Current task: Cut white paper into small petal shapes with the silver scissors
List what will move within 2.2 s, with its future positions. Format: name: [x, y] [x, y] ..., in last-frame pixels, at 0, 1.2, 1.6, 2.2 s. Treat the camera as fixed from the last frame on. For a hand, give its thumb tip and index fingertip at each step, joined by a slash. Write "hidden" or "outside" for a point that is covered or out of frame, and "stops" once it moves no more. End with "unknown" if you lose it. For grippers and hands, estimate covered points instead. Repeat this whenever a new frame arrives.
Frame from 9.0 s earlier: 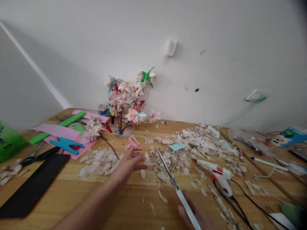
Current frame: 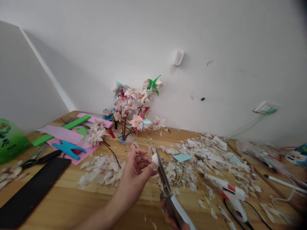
white paper petal piece: [155, 160] [165, 175] [166, 193] [167, 180]
left hand: [155, 162]/[147, 155] [166, 177]/[158, 165] [168, 188]/[165, 174] [165, 177]/[157, 167]

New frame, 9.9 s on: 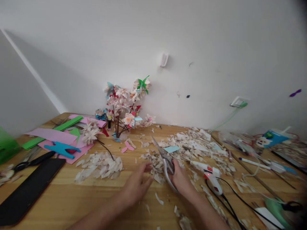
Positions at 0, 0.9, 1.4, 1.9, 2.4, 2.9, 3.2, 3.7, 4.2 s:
silver scissors: [176, 161] [178, 143] [160, 123] [163, 150] [166, 164] [161, 164] [160, 162] [157, 168] [157, 168]
thin clear tape ring: hidden [166, 157] [163, 148] [161, 141] [159, 135] stops
clump of white paper scraps: hidden hidden hidden hidden [154, 171] [152, 178] [151, 175] [148, 178] [150, 186]
left hand: [154, 177]/[155, 165] [156, 161]/[153, 148] [145, 175]/[153, 161] [140, 186]/[153, 170] [146, 181]/[147, 165] [150, 179]/[146, 164] [145, 176]/[142, 165] [145, 179]/[145, 164] [152, 181]/[148, 175]

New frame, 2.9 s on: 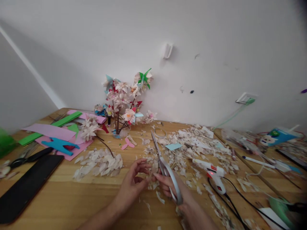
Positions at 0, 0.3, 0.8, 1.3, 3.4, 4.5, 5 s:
clump of white paper scraps: [153, 176] [152, 173] [149, 176] [151, 185] [154, 186] [155, 179] [155, 180]
left hand: [151, 178]/[147, 162] [145, 174]/[143, 163] [146, 177]/[145, 162] [154, 180]/[149, 173] [151, 176]/[147, 172] [154, 179]/[151, 169] [152, 184]/[153, 166]
right hand: [155, 173]/[159, 174] [159, 174]/[165, 170] [157, 181]/[161, 173] [153, 186]/[158, 177] unknown

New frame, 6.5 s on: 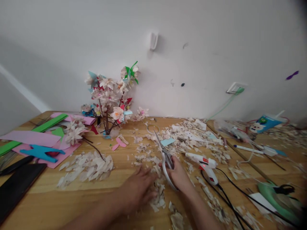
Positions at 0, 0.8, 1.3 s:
silver scissors: [165, 155] [172, 153] [171, 152]
left hand: [155, 194]/[161, 177] [148, 180]/[156, 167] [143, 177]/[155, 162]
right hand: [164, 166]/[165, 162] [169, 162]/[170, 158] [168, 164]/[169, 159]

